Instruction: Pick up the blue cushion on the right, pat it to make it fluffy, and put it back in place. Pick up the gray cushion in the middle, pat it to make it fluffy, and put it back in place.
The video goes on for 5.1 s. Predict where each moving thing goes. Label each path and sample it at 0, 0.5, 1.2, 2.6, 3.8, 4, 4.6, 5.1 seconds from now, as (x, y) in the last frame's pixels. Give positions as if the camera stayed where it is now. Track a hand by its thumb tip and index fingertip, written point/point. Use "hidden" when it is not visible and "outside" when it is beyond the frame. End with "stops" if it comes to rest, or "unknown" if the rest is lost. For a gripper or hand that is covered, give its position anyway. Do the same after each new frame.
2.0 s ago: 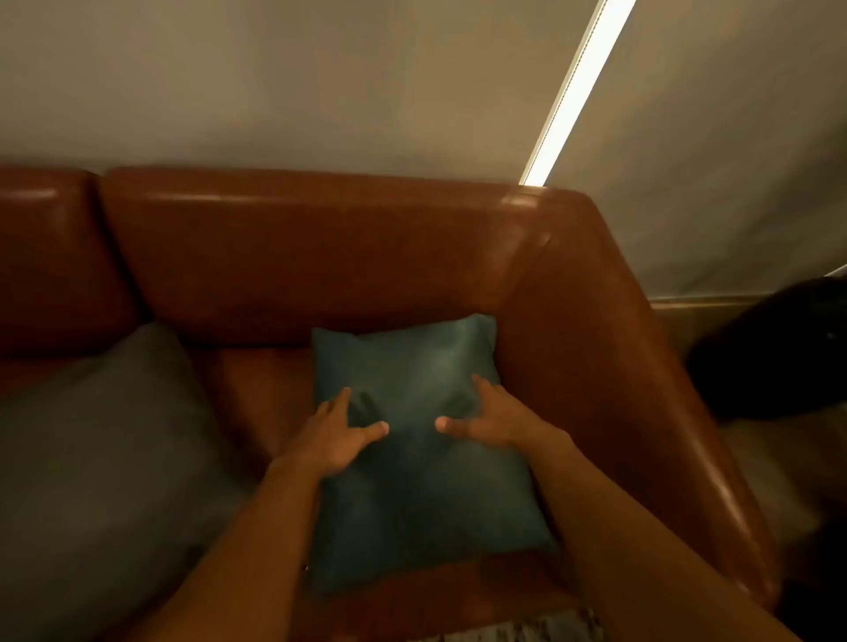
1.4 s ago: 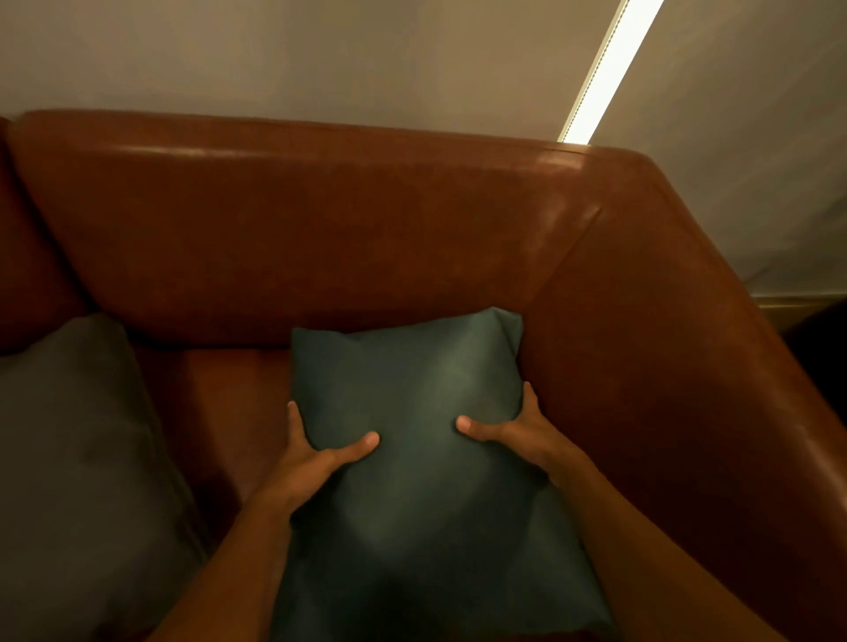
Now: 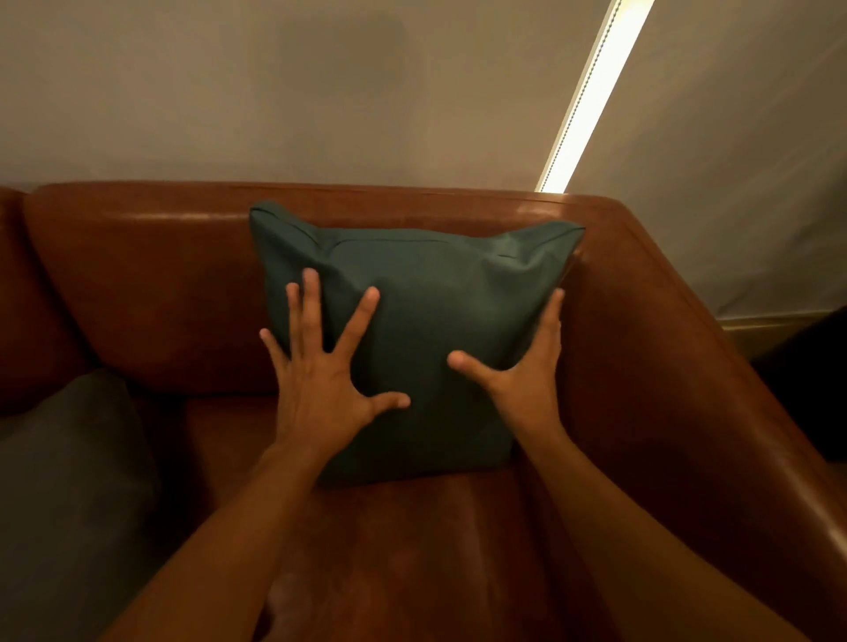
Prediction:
blue square cushion: (417, 351) (403, 353) (417, 358) (393, 358) stops
gray square cushion: (66, 503) (66, 503) (66, 503) (66, 503) (66, 503) (103, 572) (119, 575) (105, 354)
left hand: (414, 404)/(367, 286) (385, 361)/(258, 258) (390, 467)/(406, 334) (170, 386)/(192, 311) outside outside outside outside
right hand: (439, 361)/(551, 288) (447, 334)/(503, 281) (409, 437)/(464, 321) (274, 365)/(312, 268) outside/(13, 498) outside/(88, 463) outside/(92, 477) outside/(86, 340)

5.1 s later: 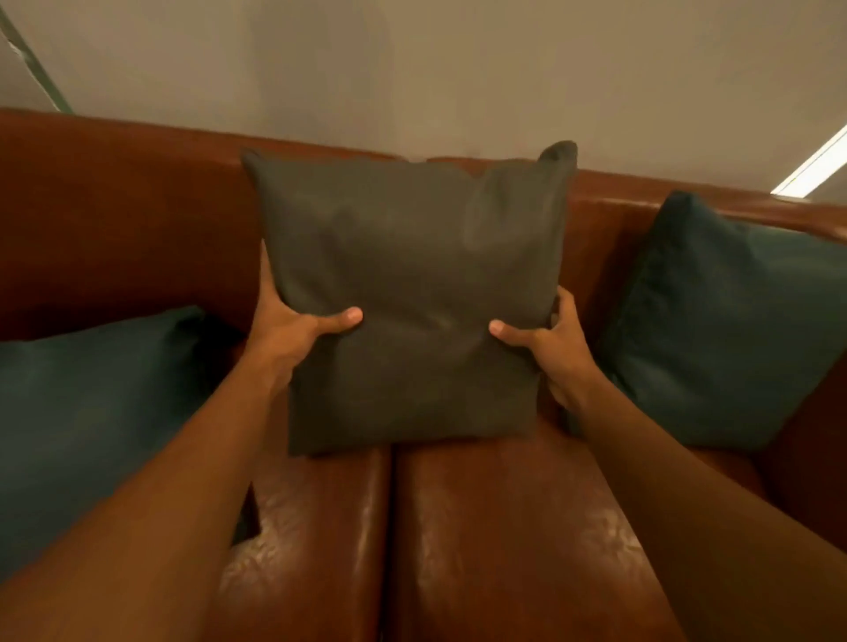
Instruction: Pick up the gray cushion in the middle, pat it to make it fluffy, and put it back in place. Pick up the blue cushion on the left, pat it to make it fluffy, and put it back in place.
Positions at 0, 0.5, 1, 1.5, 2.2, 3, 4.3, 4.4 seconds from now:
gray square cushion: (414, 302) (409, 291) (410, 310) (408, 313) (408, 313) (411, 309) (442, 306) (442, 306)
left hand: (362, 317)/(274, 245) (366, 294)/(282, 242) (368, 284)/(274, 218) (375, 307)/(292, 247) (378, 352)/(322, 232) (379, 343)/(354, 219) outside outside
right hand: (488, 330)/(532, 287) (475, 302)/(554, 257) (485, 268)/(564, 235) (462, 293)/(523, 252) (453, 319)/(532, 244) (468, 336)/(508, 239) outside/(97, 314) outside/(57, 328)

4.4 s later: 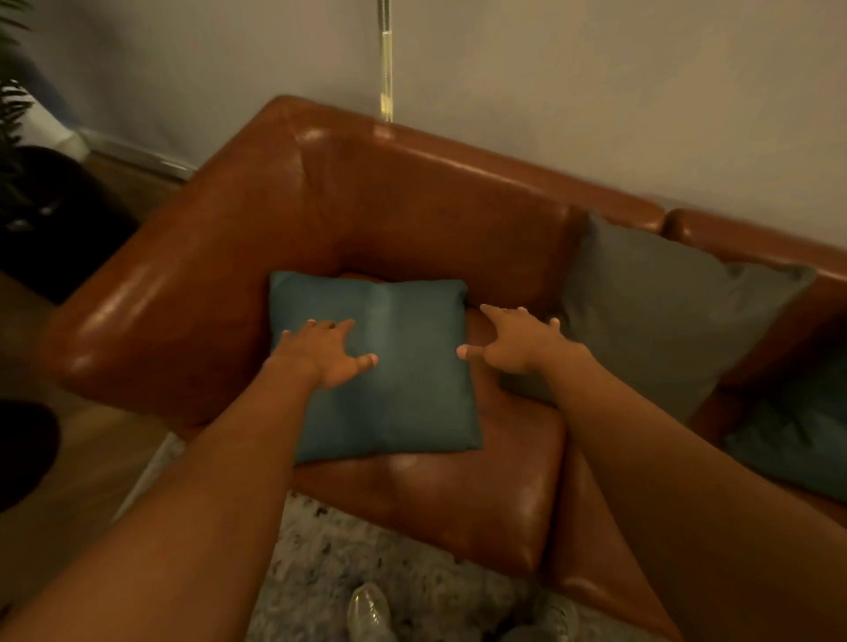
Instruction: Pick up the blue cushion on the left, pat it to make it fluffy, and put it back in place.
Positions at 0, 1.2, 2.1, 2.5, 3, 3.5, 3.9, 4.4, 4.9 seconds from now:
blue square cushion: (377, 367) (374, 374) (402, 234) (403, 240) (394, 239) stops
left hand: (377, 355)/(348, 315) (393, 318)/(385, 277) (353, 225)/(326, 203) (377, 231)/(325, 193) (368, 225)/(334, 180) (373, 254)/(355, 174) (374, 282)/(383, 191) (383, 270)/(387, 186) (354, 220)/(316, 161)
right hand: (456, 346)/(481, 300) (396, 379)/(458, 431) (414, 239)/(502, 195) (425, 249)/(515, 229) (417, 248)/(466, 223) (415, 239)/(451, 182) (398, 280)/(416, 199) (406, 273)/(421, 198) (431, 234)/(501, 209)

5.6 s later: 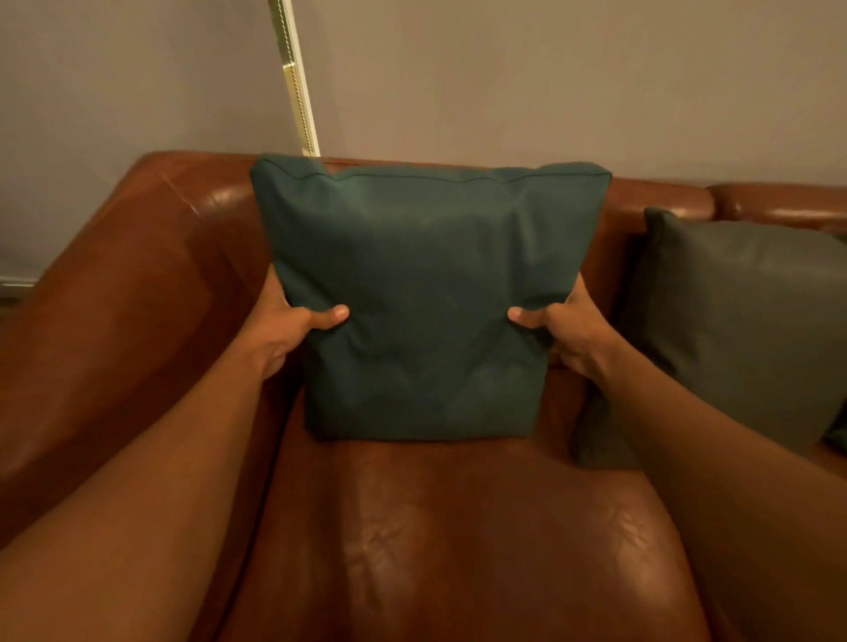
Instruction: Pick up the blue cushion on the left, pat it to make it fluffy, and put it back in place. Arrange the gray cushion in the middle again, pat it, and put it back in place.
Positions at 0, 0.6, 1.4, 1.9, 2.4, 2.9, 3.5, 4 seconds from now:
gray square cushion: (735, 338) (735, 338) (735, 338) (735, 338) (735, 338) (735, 338) (711, 343) (698, 338)
blue square cushion: (426, 302) (415, 303) (415, 296) (413, 299) (400, 301) stops
left hand: (348, 318)/(309, 259) (339, 312)/(289, 255) (398, 386)/(392, 260) (401, 376)/(391, 255) (401, 379)/(401, 263) (520, 360)/(518, 267) (731, 351)/(638, 271) (735, 360)/(653, 287)
right hand: (507, 322)/(532, 266) (495, 325)/(525, 277) (421, 363)/(461, 243) (419, 352)/(459, 238) (473, 367)/(488, 252) (600, 378)/(629, 271) (770, 353)/(841, 251) (837, 328)/(840, 295)

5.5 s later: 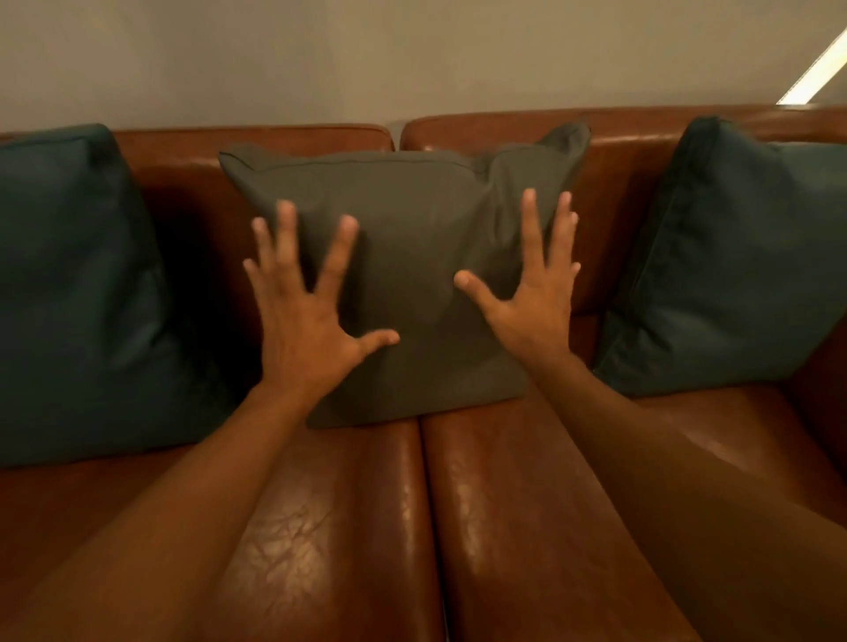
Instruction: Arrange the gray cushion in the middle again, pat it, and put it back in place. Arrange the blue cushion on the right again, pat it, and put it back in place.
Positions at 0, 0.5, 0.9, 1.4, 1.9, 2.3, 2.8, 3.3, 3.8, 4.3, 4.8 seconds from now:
blue square cushion: (731, 267) (731, 267) (731, 267) (731, 267) (731, 267) (731, 267) (731, 267) (731, 267) (724, 262) (725, 268) (700, 265)
gray square cushion: (410, 285) (414, 273) (419, 268) (415, 276) (408, 284) stops
left hand: (401, 338)/(342, 217) (411, 344)/(385, 216) (409, 331)/(383, 210) (409, 342)/(385, 227) (383, 384)/(401, 262) (403, 336)/(391, 216) (517, 314)/(486, 204) (765, 322)/(801, 214) (787, 300)/(804, 184) (768, 264)/(672, 174) (743, 263)/(651, 219)
right hand: (454, 272)/(531, 194) (420, 331)/(458, 214) (418, 320)/(452, 209) (419, 327)/(450, 220) (428, 362)/(443, 249) (481, 363)/(496, 249) (654, 326)/(695, 221) (790, 305)/outside (782, 302)/(841, 187) outside outside/(825, 194)

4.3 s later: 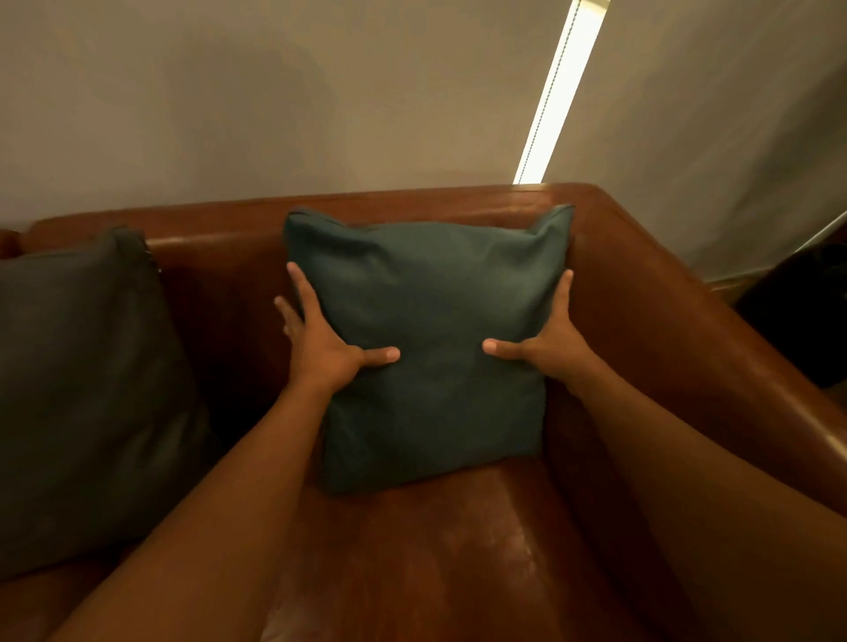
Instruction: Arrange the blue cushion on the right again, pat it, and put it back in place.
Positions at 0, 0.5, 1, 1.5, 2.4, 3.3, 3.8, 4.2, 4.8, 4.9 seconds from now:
blue square cushion: (430, 347) (410, 345) (443, 337) (421, 345) (421, 326) (415, 335) (436, 325) stops
left hand: (405, 353)/(296, 265) (367, 356)/(310, 309) (416, 355)/(360, 305) (394, 349)/(320, 305) (438, 380)/(408, 265) (377, 337)/(297, 285) (391, 338)/(331, 287) (329, 248)/(313, 244) (294, 228)/(289, 227) (310, 246)/(263, 228)
right hand: (474, 347)/(568, 272) (475, 323)/(491, 271) (526, 315)/(540, 263) (504, 297)/(527, 251) (430, 370)/(450, 263) (493, 304)/(515, 265) (521, 300)/(541, 261) (551, 215)/(543, 224) (560, 205)/(562, 210) (554, 219)/(590, 212)

